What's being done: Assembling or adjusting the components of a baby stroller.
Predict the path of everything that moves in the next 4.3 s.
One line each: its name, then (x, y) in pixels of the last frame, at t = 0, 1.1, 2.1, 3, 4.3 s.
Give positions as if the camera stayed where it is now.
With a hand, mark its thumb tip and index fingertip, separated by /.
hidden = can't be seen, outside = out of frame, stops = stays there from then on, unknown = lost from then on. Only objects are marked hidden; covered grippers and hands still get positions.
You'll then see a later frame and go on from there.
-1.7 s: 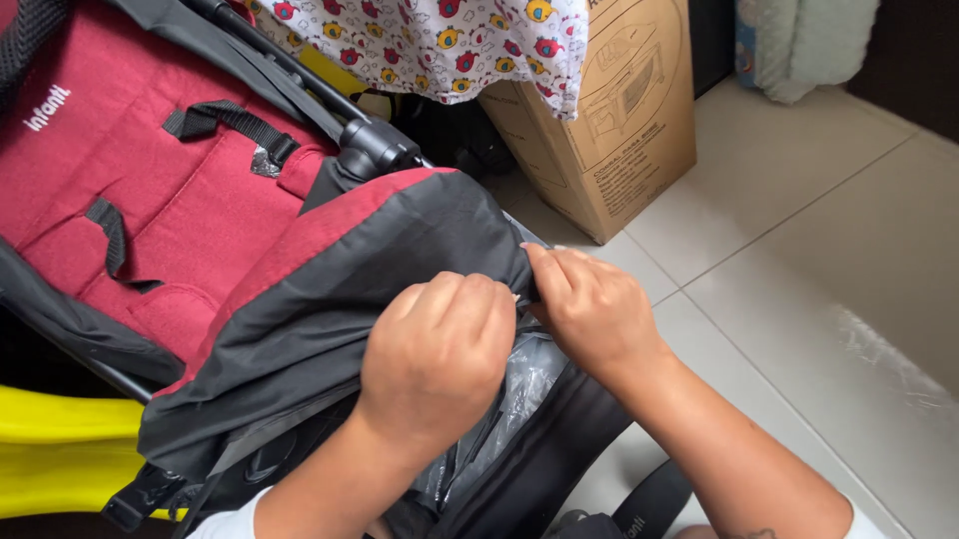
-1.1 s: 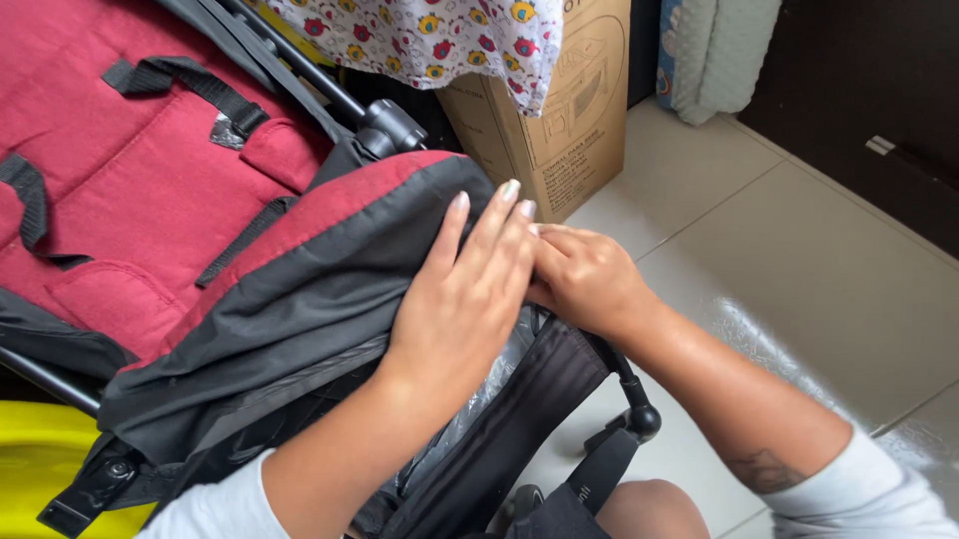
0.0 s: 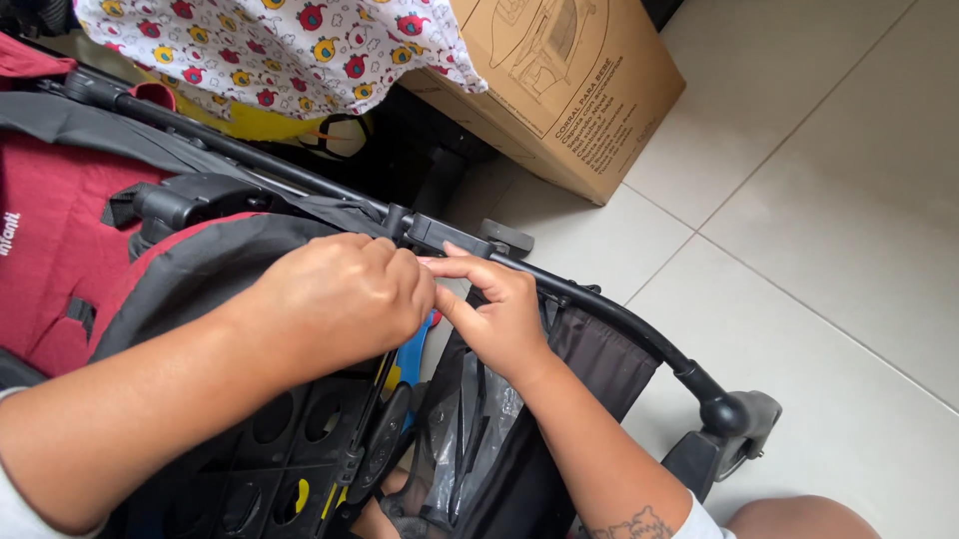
red and black baby stroller: (195, 284) (203, 268) (169, 190) (230, 305) (235, 329)
left hand: (399, 292)/(378, 291) (409, 287)/(410, 262) (434, 297)/(439, 288) (493, 364)/(507, 331) (517, 393)/(516, 372)
right hand: (431, 287)/(429, 262) (428, 299)/(456, 299) (436, 280)/(434, 256) (527, 272)/(511, 282) (508, 281)/(488, 297)

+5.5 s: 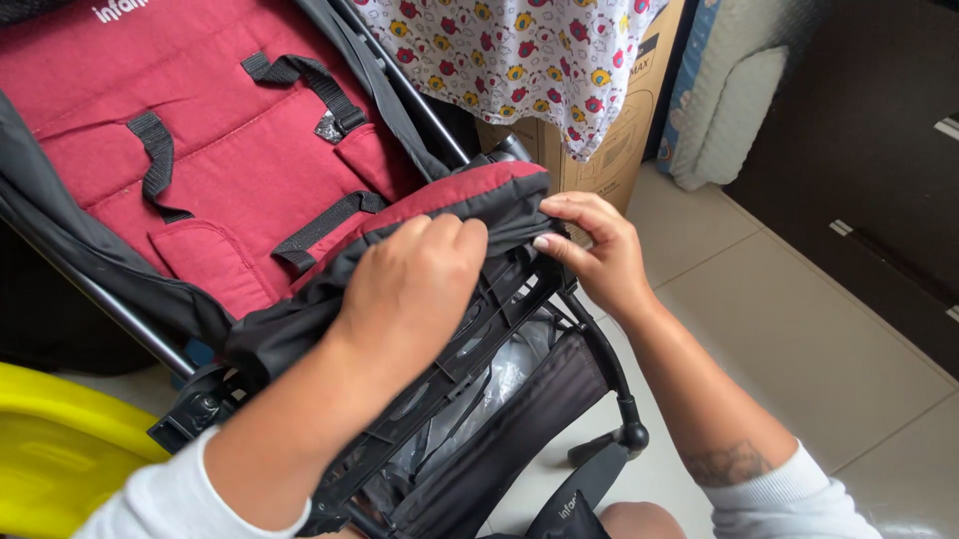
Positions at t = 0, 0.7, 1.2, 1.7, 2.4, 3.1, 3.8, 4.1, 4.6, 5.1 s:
red and black baby stroller: (315, 240) (299, 227) (281, 203) (258, 205) (311, 233) (288, 247) (249, 254) (216, 257) (225, 260) (246, 268)
left hand: (461, 255)/(462, 257) (450, 297)/(457, 222) (344, 263)/(339, 243) (348, 215)/(350, 196) (358, 365)/(347, 305) (202, 363)/(184, 390) (221, 369)/(233, 395) (199, 360)/(217, 381) (256, 393)/(218, 353) (293, 406)/(271, 383)
right hand: (541, 241)/(545, 202) (548, 247)/(535, 221) (490, 422)/(492, 360) (475, 359)/(499, 338) (492, 334)/(513, 318) (517, 331)/(519, 306) (252, 439)/(278, 431) (225, 430)/(252, 430) (224, 429)/(253, 432) (226, 439)/(256, 439)

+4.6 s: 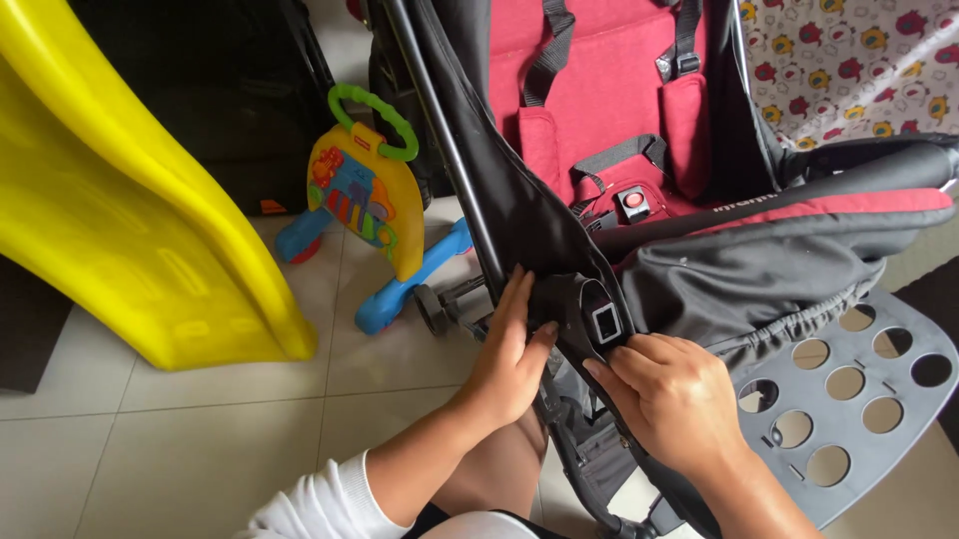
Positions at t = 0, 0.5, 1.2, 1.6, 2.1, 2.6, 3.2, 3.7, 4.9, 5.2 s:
red and black baby stroller: (629, 195) (629, 208) (646, 217) (670, 207) (668, 178) (667, 154) (655, 147) (692, 163) (672, 196) (653, 199)
left hand: (549, 327)/(526, 272) (551, 349)/(537, 318) (588, 361)/(545, 337) (618, 368)/(582, 325) (608, 350)/(573, 325) (617, 367)/(571, 323) (698, 456)/(669, 429) (718, 377)/(757, 367) (725, 404)/(735, 378) (643, 413)/(636, 421)
right hand: (590, 365)/(628, 383) (589, 375)/(630, 391) (792, 343)/(797, 355) (735, 354)/(708, 349) (763, 308)/(701, 303) (772, 307)/(740, 327) (759, 297)/(740, 318) (774, 311)/(745, 304) (695, 356)/(700, 382) (702, 358)/(707, 386)

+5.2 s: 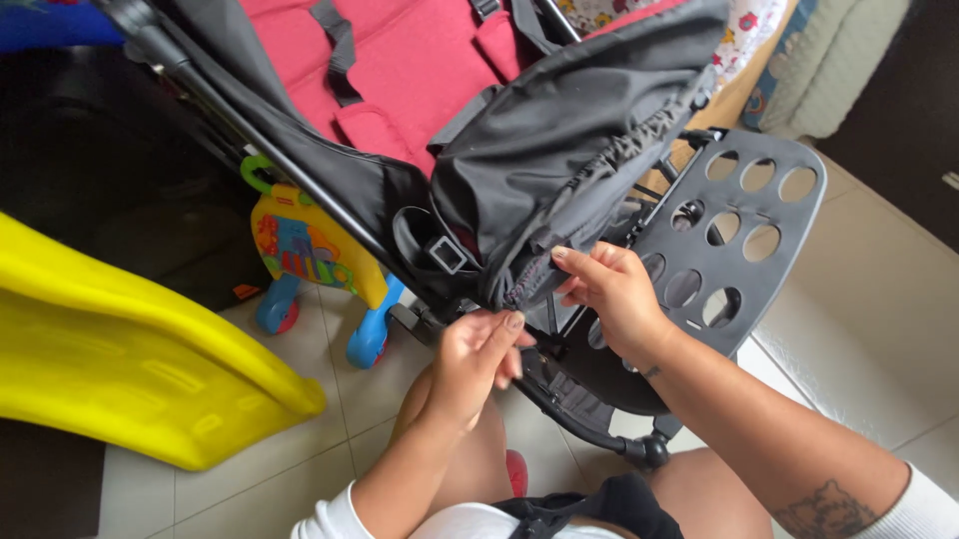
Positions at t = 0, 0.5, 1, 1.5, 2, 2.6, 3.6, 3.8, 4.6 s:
red and black baby stroller: (450, 135) (452, 133) (450, 133) (447, 123) (447, 122) (521, 157) (481, 148) (480, 140) (726, 263)
left hand: (518, 319)/(525, 330) (533, 307)/(546, 331) (544, 310)/(557, 337) (560, 282)/(576, 309) (565, 287)/(575, 277) (609, 322)/(594, 280) unknown
right hand: (564, 253)/(580, 276) (569, 255)/(579, 277) (551, 274)/(573, 306) (605, 208)/(588, 252) (610, 219)/(604, 237) (666, 237)/(652, 250) (642, 218)/(640, 242) (643, 205)/(641, 224) outside

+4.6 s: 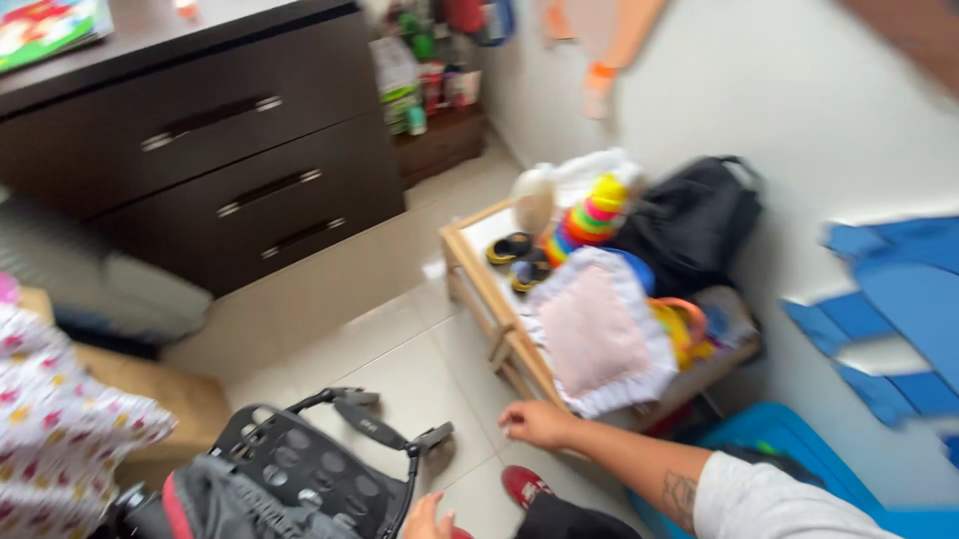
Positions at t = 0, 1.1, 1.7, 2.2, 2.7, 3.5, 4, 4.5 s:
white folded diaper: (592, 172) (592, 172) (592, 172) (594, 180) (615, 167) outside hidden hidden
left hand: (454, 505)/(438, 479) (492, 456)/(488, 445) (527, 296)/(524, 301) (576, 176)/(569, 160) (600, 170)/(589, 162) outside outside outside
right hand: (505, 439)/(500, 428) (693, 454)/(681, 444) (698, 316)/(684, 308) (678, 401)/(679, 395) (665, 400)/(664, 396) outside unknown

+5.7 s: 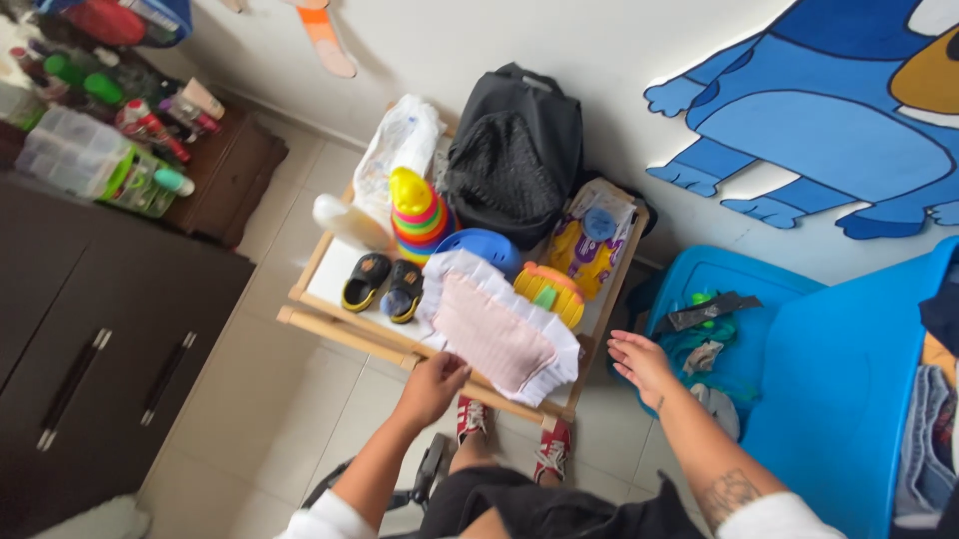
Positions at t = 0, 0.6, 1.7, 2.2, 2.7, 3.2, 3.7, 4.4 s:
red and black baby stroller: (397, 487) (397, 487) (397, 487) (397, 487) (397, 487) (397, 487) (397, 487) outside
left hand: (467, 370)/(461, 369) (471, 393)/(466, 392) (597, 384)/(591, 378) (762, 484)/(746, 470) (730, 468)/(718, 453) (656, 512)/(641, 496) outside outside
right hand: (615, 339)/(610, 330) (593, 271)/(601, 268) unknown

